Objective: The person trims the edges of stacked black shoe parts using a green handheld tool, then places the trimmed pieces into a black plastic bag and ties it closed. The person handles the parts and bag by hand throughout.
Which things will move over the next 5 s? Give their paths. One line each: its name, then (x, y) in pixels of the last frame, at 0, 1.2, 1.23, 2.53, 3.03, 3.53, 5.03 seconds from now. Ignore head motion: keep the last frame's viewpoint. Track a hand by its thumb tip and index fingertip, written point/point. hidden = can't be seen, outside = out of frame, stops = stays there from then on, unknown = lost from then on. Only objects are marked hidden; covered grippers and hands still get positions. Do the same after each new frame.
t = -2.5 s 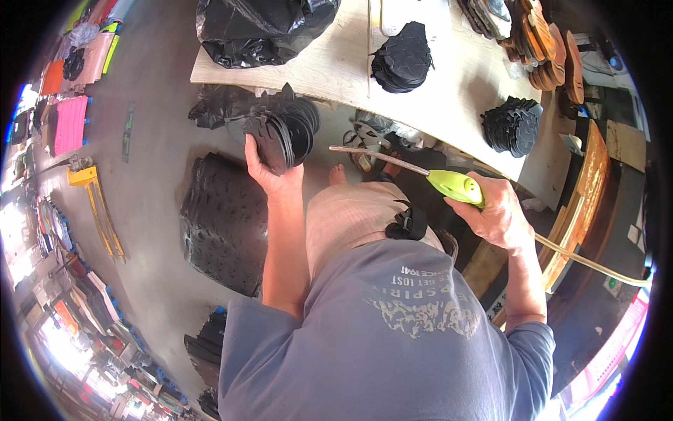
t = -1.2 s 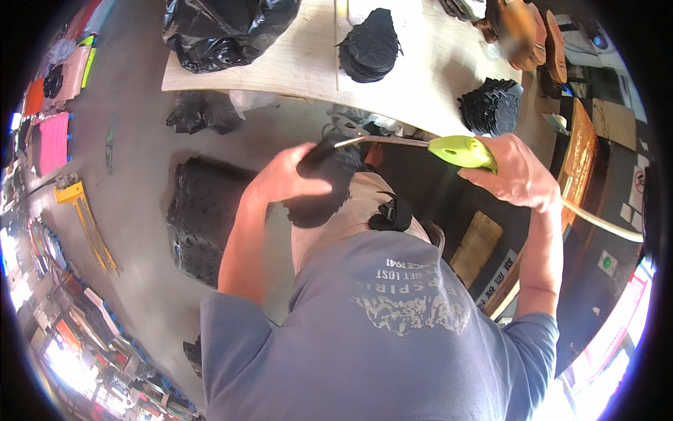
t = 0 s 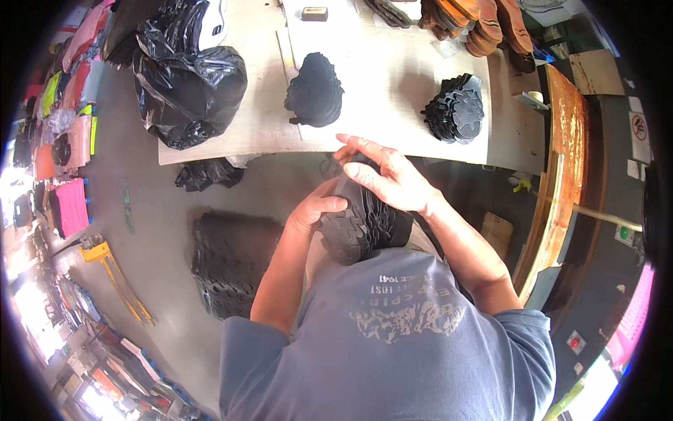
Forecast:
stack of black shoe parts: (360, 216) (407, 173) (407, 173) (367, 99) (367, 101) (359, 97) (363, 91)
left hand: (342, 201)/(366, 177) (358, 142)/(368, 141) (361, 146)/(370, 143) (369, 121)/(363, 117) (292, 110)/(296, 105) (313, 90)/(304, 86) (442, 120)/(424, 95)
right hand: (349, 172)/(342, 142) (422, 173)/(414, 141) (420, 174)/(411, 140) (371, 80)/(364, 68) (393, 74)/(396, 68) (372, 87)/(385, 78) (463, 119)/(467, 112)

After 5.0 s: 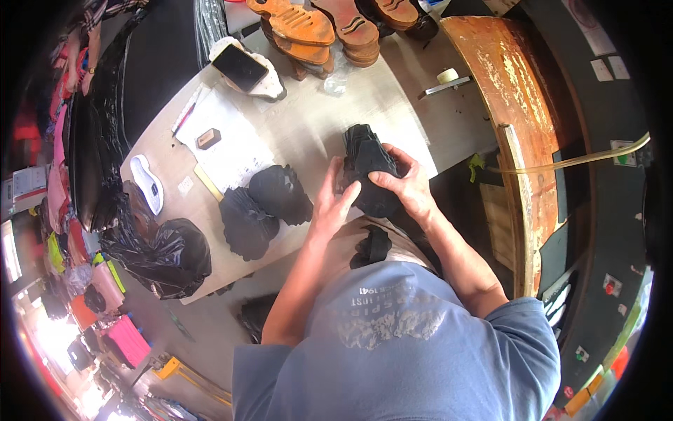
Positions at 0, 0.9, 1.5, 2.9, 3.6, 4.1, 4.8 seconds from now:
green air blow gun: (476, 164) (457, 182) (446, 192) (342, 298) (361, 288) (348, 302) (349, 301)
stack of black shoe parts: (370, 168) (358, 227) (316, 263) (239, 335) (271, 330) (295, 333) (231, 329)
left hand: (357, 184)/(335, 159) (349, 235)/(349, 209) (304, 276)/(309, 247) (237, 344)/(230, 327) (270, 338)/(261, 313) (296, 339)/(282, 312) (228, 339)/(221, 322)
right hand: (371, 177)/(384, 147) (448, 165)/(451, 149) (458, 203)/(465, 192) (355, 321)/(350, 309) (373, 306)/(362, 293) (361, 316)/(354, 305) (355, 317)/(349, 307)

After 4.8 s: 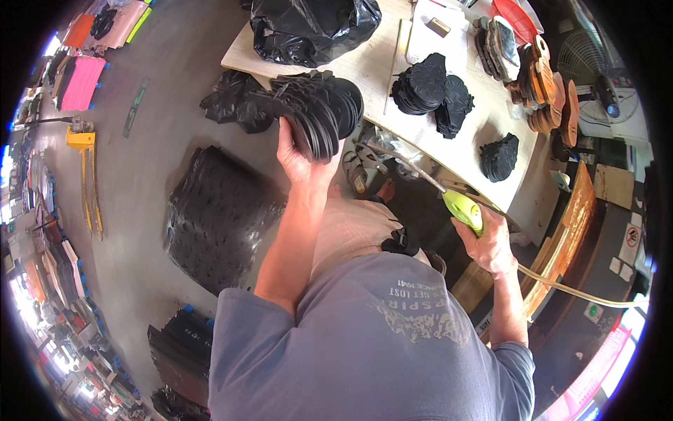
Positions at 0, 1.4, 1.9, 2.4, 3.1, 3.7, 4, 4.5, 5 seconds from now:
green air blow gun: (463, 208) (475, 194) (465, 196) (455, 204) (459, 204) (455, 212) (466, 223) (533, 230) (533, 230)
stack of black shoe parts: (313, 112) (336, 212) (343, 220) (331, 207) (308, 128) (343, 122) (364, 126) (455, 169) (476, 172)
left hand: (280, 118)/(300, 97) (334, 224)/(348, 183) (338, 236)/(352, 194) (324, 207)/(331, 178) (279, 133)/(303, 113) (313, 120)/(334, 106) (348, 121)/(358, 110) (459, 152)/(444, 142) (480, 154)/(458, 144)
right hand: (454, 226)/(462, 212) (489, 210)/(487, 194) (477, 211)/(479, 201) (476, 218)/(476, 203) (468, 215)/(470, 201) (475, 218)/(476, 203) (479, 234)/(482, 215) (463, 171)/(465, 154) (489, 174)/(476, 151)

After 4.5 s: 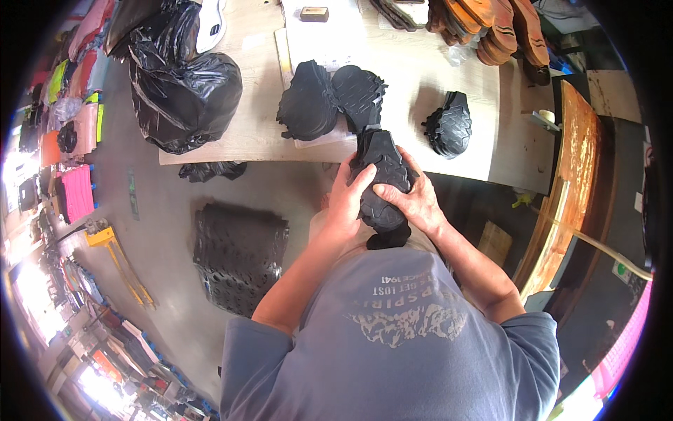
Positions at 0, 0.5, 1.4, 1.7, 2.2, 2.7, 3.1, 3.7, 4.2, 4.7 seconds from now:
stack of black shoe parts: (381, 179) (408, 170) (381, 155) (409, 140) (383, 95) (360, 95) stops
stack of black shoe parts: (448, 125) (448, 125) (448, 125) (448, 125) (448, 125) (448, 125) (448, 125) (448, 125) (441, 131) (435, 132)
left hand: (369, 165)/(362, 151) (392, 159)/(379, 145) (356, 144)/(355, 127) (365, 138)/(366, 124) (366, 130)/(369, 118) (354, 124)/(361, 124) (350, 136)/(351, 133) (391, 175)/(390, 158) (433, 126)/(409, 118) (432, 127)/(418, 115)
right hand: (376, 190)/(394, 150) (412, 179)/(405, 141) (417, 169)/(408, 140) (417, 133)/(420, 112) (379, 85)/(376, 54) (351, 77)/(352, 57) (349, 78)/(354, 62) (461, 107)/(480, 107) (441, 113)/(457, 119) (443, 115)/(442, 121)

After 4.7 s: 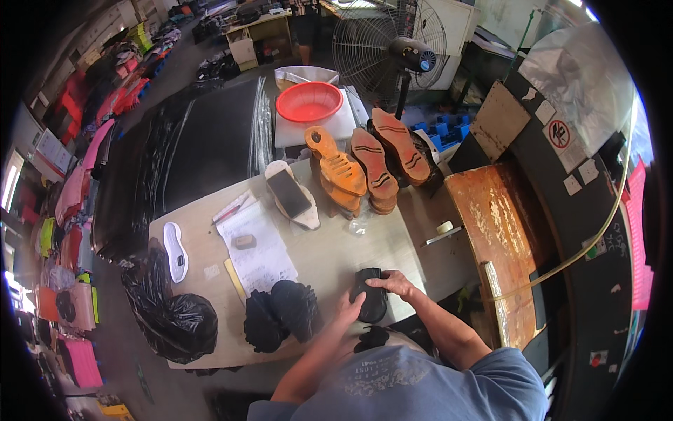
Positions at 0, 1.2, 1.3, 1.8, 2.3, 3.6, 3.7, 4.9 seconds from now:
green air blow gun: (463, 297) (463, 297) (463, 297) (465, 294) (466, 292) (324, 397) (322, 403) (306, 385)
stack of black shoe parts: (369, 295) (375, 299) (374, 300) (329, 313) (282, 360) outside outside outside
left hand: (365, 293)/(354, 285) (364, 300)/(371, 290) (365, 302)/(370, 291) (302, 332)/(319, 302) (259, 377)/(279, 341) outside/(244, 418) outside/(245, 413) outside/(256, 404)
right hand: (367, 282)/(373, 281) (372, 289)/(379, 273) (371, 290)/(380, 273) (420, 284)/(422, 264) (464, 293)/(472, 286) (342, 412)/(332, 400) (335, 409)/(328, 398) (327, 387)/(329, 379)

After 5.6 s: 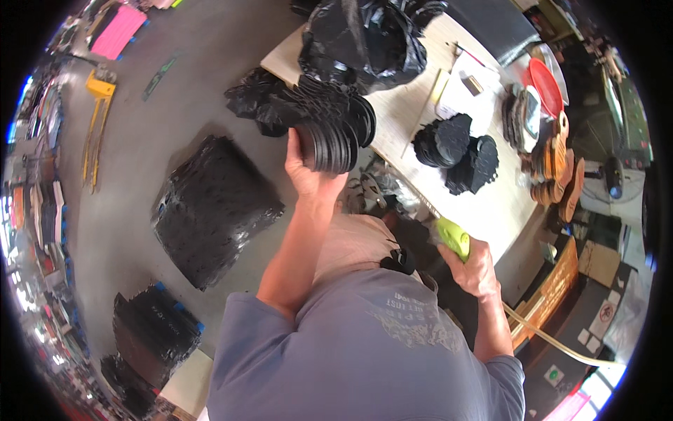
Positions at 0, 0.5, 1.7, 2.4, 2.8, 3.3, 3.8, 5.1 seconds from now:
green air blow gun: (452, 238) (440, 250) (488, 231) (478, 243) (476, 235) (456, 254) (437, 267) (481, 251)
stack of black shoe parts: (324, 124) (339, 123) (345, 213) (359, 244) (346, 231) (327, 174) (307, 154) (338, 236)
left hand: (287, 128)/(312, 108) (300, 125)/(324, 109) (327, 227)/(346, 181) (354, 256)/(369, 214) (331, 237)/(351, 205) (287, 176)/(315, 160) (275, 161)/(300, 141) (307, 248)/(350, 211)
right hand: (443, 251)/(448, 236) (435, 259)/(440, 248) (480, 253)/(477, 230) (480, 261)/(478, 241) (477, 255)/(475, 241) (448, 270)/(446, 252) (428, 278)/(436, 269) (470, 270)/(469, 250)

